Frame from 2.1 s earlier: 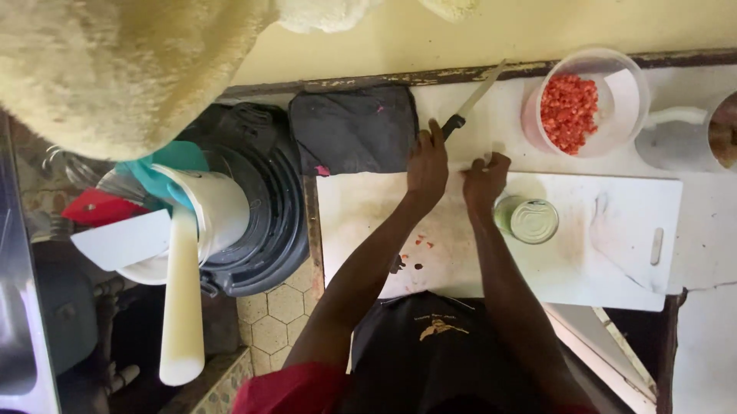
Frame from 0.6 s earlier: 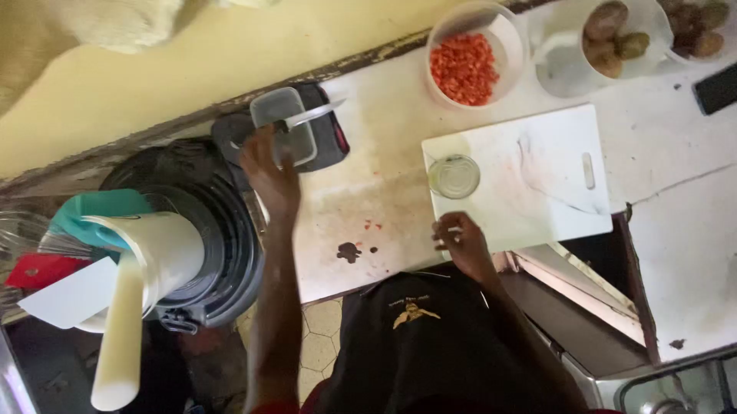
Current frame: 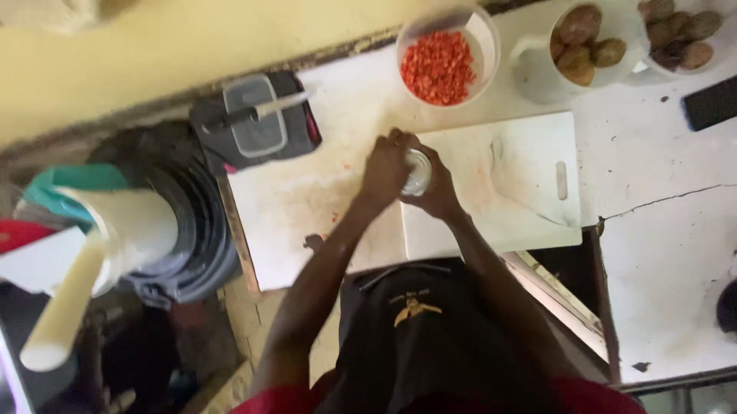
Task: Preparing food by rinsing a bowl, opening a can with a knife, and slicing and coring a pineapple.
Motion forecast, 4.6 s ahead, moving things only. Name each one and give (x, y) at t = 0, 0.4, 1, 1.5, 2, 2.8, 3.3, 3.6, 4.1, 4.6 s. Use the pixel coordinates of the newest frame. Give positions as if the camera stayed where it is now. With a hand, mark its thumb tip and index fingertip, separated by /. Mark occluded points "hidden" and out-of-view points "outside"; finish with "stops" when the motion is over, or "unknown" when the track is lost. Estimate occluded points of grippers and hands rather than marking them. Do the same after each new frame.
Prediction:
tin can of pineapple: (415, 173) (373, 182) (356, 190) (356, 191) (357, 190) (417, 177) (417, 176) (418, 179) (417, 175) (416, 170)
round pull-tab can lid: (416, 171) (373, 182) (356, 190) (356, 191) (356, 190) (417, 177) (417, 175) (418, 178) (417, 174) (416, 169)
left hand: (411, 170)/(410, 146) (363, 172)/(359, 151) (360, 199)/(344, 165) (359, 196)/(341, 167) (355, 192)/(346, 172) (415, 196)/(406, 138) (415, 194)/(410, 143) (413, 191)/(406, 138) (411, 186)/(407, 142) (409, 179)/(406, 143)
right hand: (392, 197)/(414, 146) (368, 206)/(365, 159) (351, 215)/(344, 169) (349, 213)/(345, 171) (351, 217)/(346, 171) (402, 201)/(412, 158) (399, 201)/(413, 157) (400, 201)/(413, 160) (395, 201)/(410, 159) (391, 199)/(407, 156)

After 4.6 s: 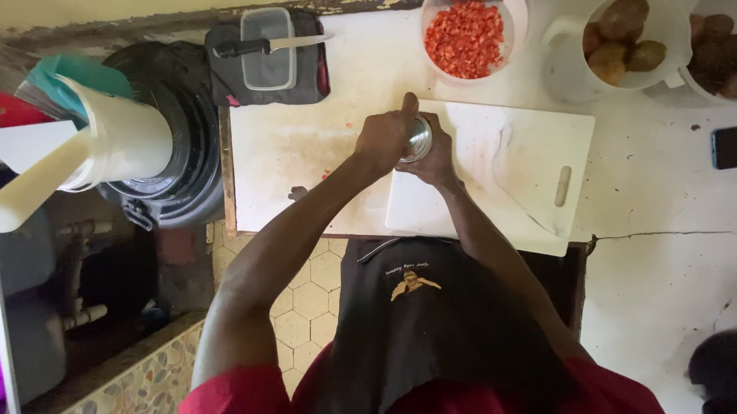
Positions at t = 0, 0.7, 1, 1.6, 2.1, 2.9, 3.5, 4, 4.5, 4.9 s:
tin can of pineapple: (417, 139) (413, 135) (412, 136) (411, 134) (415, 140) (455, 160) (460, 158) (467, 151) stops
round pull-tab can lid: (417, 138) (411, 148) (410, 163) (406, 163) (395, 162) (426, 180) (428, 179) (402, 169) (486, 224) (504, 235)
left hand: (409, 148)/(413, 108) (404, 163)/(412, 147) (409, 184)/(409, 179) (390, 202)/(388, 193) (396, 163)/(385, 168) (445, 173)/(424, 178) (437, 177)/(438, 175) (411, 163)/(417, 159) (492, 229)/(500, 226) (515, 237)/(519, 238)
right hand: (385, 162)/(411, 122) (397, 151)/(416, 114) (396, 155)/(417, 116) (392, 158)/(420, 115) (394, 149)/(435, 128) (430, 168)/(480, 148) (438, 168)/(481, 144) (437, 180)/(496, 160) (492, 243)/(498, 221) (528, 240)/(520, 213)

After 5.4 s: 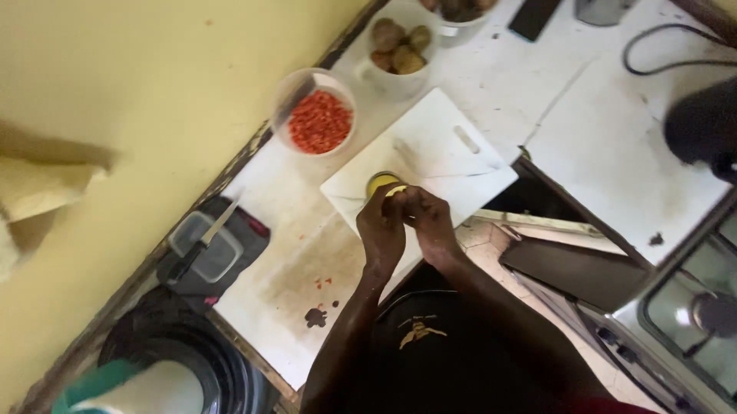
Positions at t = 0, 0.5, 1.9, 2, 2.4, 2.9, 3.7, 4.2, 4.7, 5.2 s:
tin can of pineapple: (383, 184) (383, 184) (383, 184) (383, 184) (383, 184) (383, 184) (383, 184) (383, 184) (382, 197) (341, 228)
round pull-tab can lid: (396, 193) (361, 211) (407, 222) (410, 223) (419, 201) (383, 204) (311, 211) (290, 220) (272, 217) (272, 217)
yellow pineapple ring: (383, 183) (383, 183) (383, 183) (383, 183) (383, 183) (383, 183) (383, 183) (383, 183) (382, 197) (339, 227)
left hand: (399, 192)/(403, 187) (371, 210)/(368, 201) (388, 209)/(381, 204) (398, 208)/(383, 190) (404, 185)/(403, 180) unknown
right hand: (407, 189)/(394, 197) (377, 208)/(369, 193) (501, 221)/(503, 212) (514, 224)/(520, 227) (570, 215)/(569, 204) (599, 188)/(582, 183) (439, 198)/(436, 183) (406, 211)/(411, 176) (385, 227)/(383, 163) (343, 253)/(335, 206)

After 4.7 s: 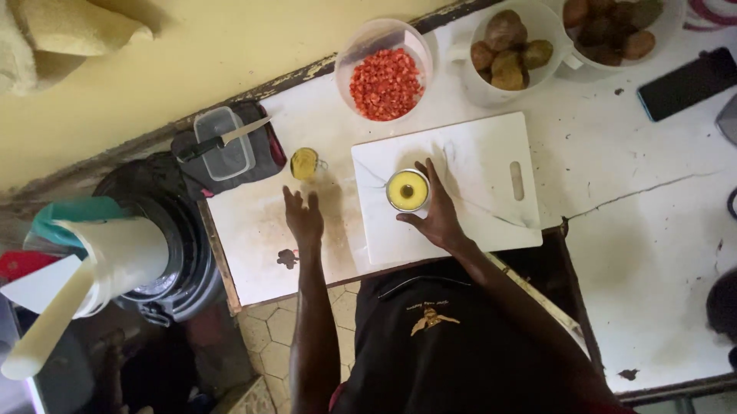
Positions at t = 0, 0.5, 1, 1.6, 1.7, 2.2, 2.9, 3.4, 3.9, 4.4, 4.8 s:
black-handled knife: (225, 139) (225, 139) (225, 139) (225, 139) (225, 139) (225, 139) (234, 128) (225, 140) (210, 196) (220, 138) (221, 165)
tin can of pineapple: (408, 191) (354, 197) (283, 195) (268, 176) (268, 176) (268, 176) (268, 176) (271, 172) (269, 180) (262, 177) (258, 177)
yellow pineapple ring: (408, 191) (353, 196) (282, 194) (268, 176) (268, 176) (268, 176) (268, 176) (271, 171) (268, 179) (261, 176) (257, 176)
left hand: (313, 191)/(285, 185) (303, 229)/(298, 220) (250, 236)/(253, 222) (227, 214)/(227, 192) (227, 213)/(227, 191) (223, 239)/(228, 225) (214, 147)/(201, 128) (214, 170)/(205, 159) (190, 229)/(191, 218) (212, 169)/(205, 161) (214, 194)/(205, 189)
right hand: (394, 219)/(427, 158) (344, 219)/(360, 173) (274, 210)/(301, 174) (313, 229)/(354, 205) (342, 229)/(379, 212) (393, 184)/(442, 180) (283, 215)/(320, 192) (264, 185)/(302, 148) (261, 192)/(295, 159) (264, 198)/(297, 164) (256, 197)/(284, 152)

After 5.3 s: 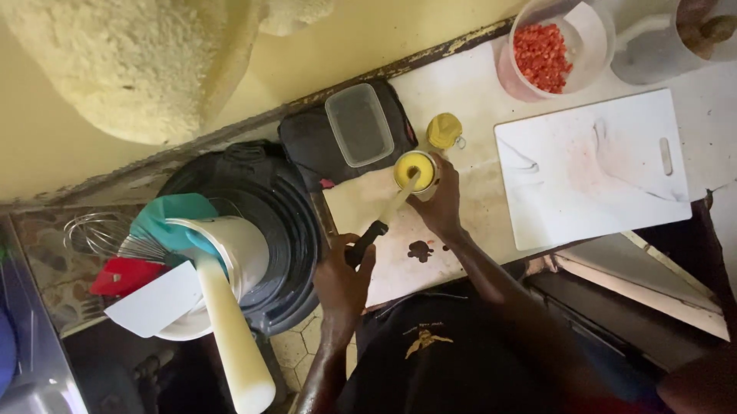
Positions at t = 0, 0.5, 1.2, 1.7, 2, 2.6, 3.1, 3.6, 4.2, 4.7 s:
black-handled knife: (383, 220) (388, 214) (391, 215) (391, 221) (377, 226) (389, 210) (373, 192) (366, 173) (366, 155) (362, 186)
left hand: (370, 246)/(358, 237) (375, 242)/(366, 234) (378, 243)/(368, 235) (375, 249)/(366, 242) (360, 256)/(351, 249) (375, 243)/(362, 232) (366, 228)/(366, 226) (363, 207)/(372, 199) (366, 170)/(381, 190) (355, 197)/(376, 213)
right hand: (402, 193)/(432, 150) (402, 193)/(431, 150) (403, 194)/(433, 151) (409, 195)/(439, 150) (399, 197)/(438, 148) (402, 194)/(442, 143) (395, 190)/(430, 148) (410, 198)/(447, 153) (396, 187)/(427, 144) (394, 188)/(424, 148)

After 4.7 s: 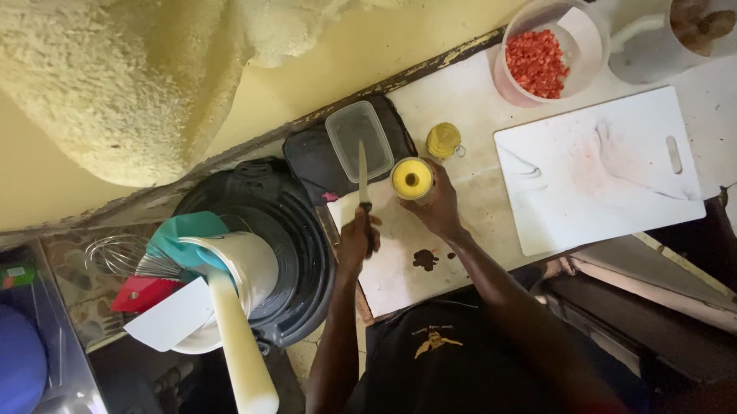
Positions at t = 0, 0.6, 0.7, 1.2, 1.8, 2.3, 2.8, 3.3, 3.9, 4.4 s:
black-handled knife: (364, 199) (383, 228) (383, 228) (391, 227) (394, 224) (424, 222) (495, 208) (504, 201) (409, 230) (408, 226)
yellow pineapple ring: (411, 178) (411, 181) (411, 180) (412, 179) (413, 179) (455, 181) (554, 169) (568, 162) stops
left hand: (358, 209)/(380, 224) (377, 249)/(373, 231) (380, 250)/(376, 231) (382, 242)/(385, 233) (384, 239)/(387, 224) (408, 242)/(414, 225) (481, 218)/(485, 208) (495, 220)/(493, 203) (414, 255)/(402, 233) (408, 247)/(401, 229)
right hand: (395, 200)/(423, 159) (394, 201)/(421, 160) (394, 202)/(422, 160) (397, 200)/(422, 159) (401, 205)/(426, 157) (458, 187)/(464, 179) (552, 176)/(561, 179) (553, 180)/(591, 151) (499, 197)/(516, 165) (455, 223)/(468, 190)

